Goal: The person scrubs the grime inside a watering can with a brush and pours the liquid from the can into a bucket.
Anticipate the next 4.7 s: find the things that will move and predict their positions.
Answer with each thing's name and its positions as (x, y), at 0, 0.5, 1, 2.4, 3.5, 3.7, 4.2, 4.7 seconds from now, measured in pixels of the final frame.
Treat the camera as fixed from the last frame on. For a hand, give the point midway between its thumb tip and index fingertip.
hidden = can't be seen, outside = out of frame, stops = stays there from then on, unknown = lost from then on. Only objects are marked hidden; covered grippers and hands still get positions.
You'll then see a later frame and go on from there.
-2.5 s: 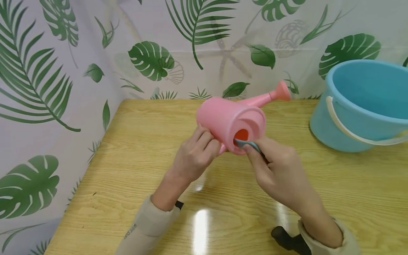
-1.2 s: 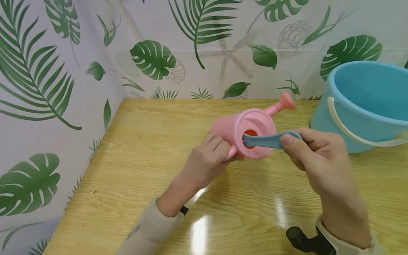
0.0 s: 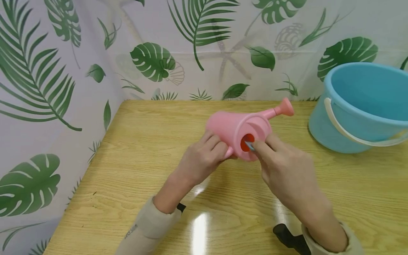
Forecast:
blue scrub brush: (249, 145) (254, 147) (253, 143) (249, 138) (259, 138) (252, 141) (250, 141) (255, 141)
left hand: (233, 152) (233, 153) (232, 154) (241, 157) stops
right hand: (258, 149) (262, 151) (263, 145) (259, 140) (269, 143) (263, 143) (261, 144) (267, 145)

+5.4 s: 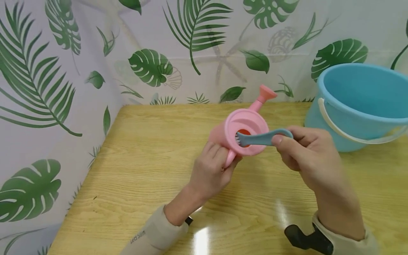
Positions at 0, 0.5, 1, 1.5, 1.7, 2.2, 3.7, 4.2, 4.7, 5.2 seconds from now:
pink watering can: (239, 133) (238, 131) (237, 132) (237, 130) (235, 128) (233, 129) (228, 125) (228, 125) (230, 128) (233, 130)
blue scrub brush: (261, 139) (255, 141) (247, 145) (258, 134) (251, 136) (251, 138) (253, 131) (248, 134) (243, 142) (253, 140)
left hand: (239, 156) (236, 153) (235, 152) (234, 152) (233, 150) (232, 150) (226, 147) (225, 148) (227, 149) (230, 150)
right hand: (272, 142) (261, 147) (256, 149) (270, 140) (266, 141) (261, 144) (266, 137) (256, 137) (251, 142) (264, 145)

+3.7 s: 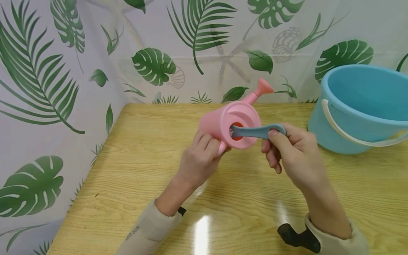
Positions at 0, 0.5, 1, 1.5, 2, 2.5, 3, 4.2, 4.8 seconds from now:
pink watering can: (230, 125) (230, 125) (232, 128) (235, 130) (236, 132) (239, 132) (239, 133) (243, 136) (243, 136)
blue scrub brush: (255, 132) (250, 134) (245, 142) (255, 140) (261, 143) (265, 144) (265, 145) (255, 146) (258, 144)
left hand: (228, 147) (227, 147) (229, 149) (232, 150) (233, 152) (234, 153) (235, 154) stops
right hand: (268, 138) (258, 138) (254, 143) (266, 145) (272, 147) (275, 147) (275, 147) (268, 148) (271, 147)

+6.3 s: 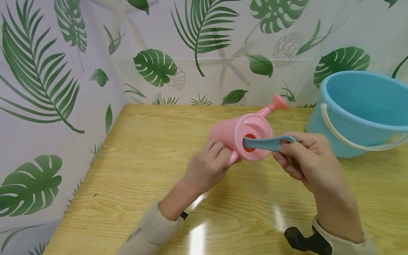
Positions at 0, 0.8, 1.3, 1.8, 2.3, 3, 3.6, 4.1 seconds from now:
blue scrub brush: (265, 144) (255, 144) (257, 144) (259, 143) (260, 143) (260, 146) (260, 142) (255, 153)
right hand: (276, 149) (268, 149) (271, 149) (273, 149) (272, 150) (273, 150) (262, 146) (258, 154)

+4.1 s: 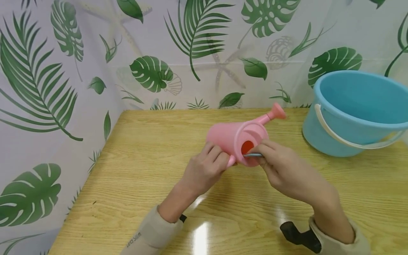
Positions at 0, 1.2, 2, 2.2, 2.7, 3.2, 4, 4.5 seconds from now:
blue scrub brush: (251, 155) (257, 145) (250, 144) (254, 142) (250, 148) hidden hidden (251, 150)
right hand: (254, 156) (265, 149) (262, 148) (264, 148) (265, 151) unknown

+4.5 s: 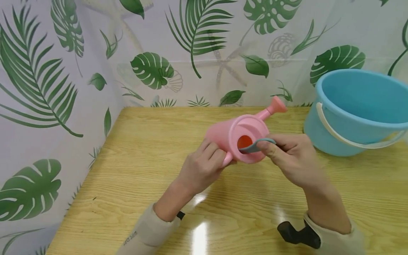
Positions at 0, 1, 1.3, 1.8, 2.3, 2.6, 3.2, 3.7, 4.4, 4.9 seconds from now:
blue scrub brush: (251, 148) (242, 150) (254, 144) (260, 139) (259, 139) (246, 143) (253, 144) (249, 145) (239, 152) (241, 158)
right hand: (255, 146) (245, 151) (263, 146) (271, 141) (268, 140) (259, 144) (264, 146) (253, 149) (248, 151) (254, 158)

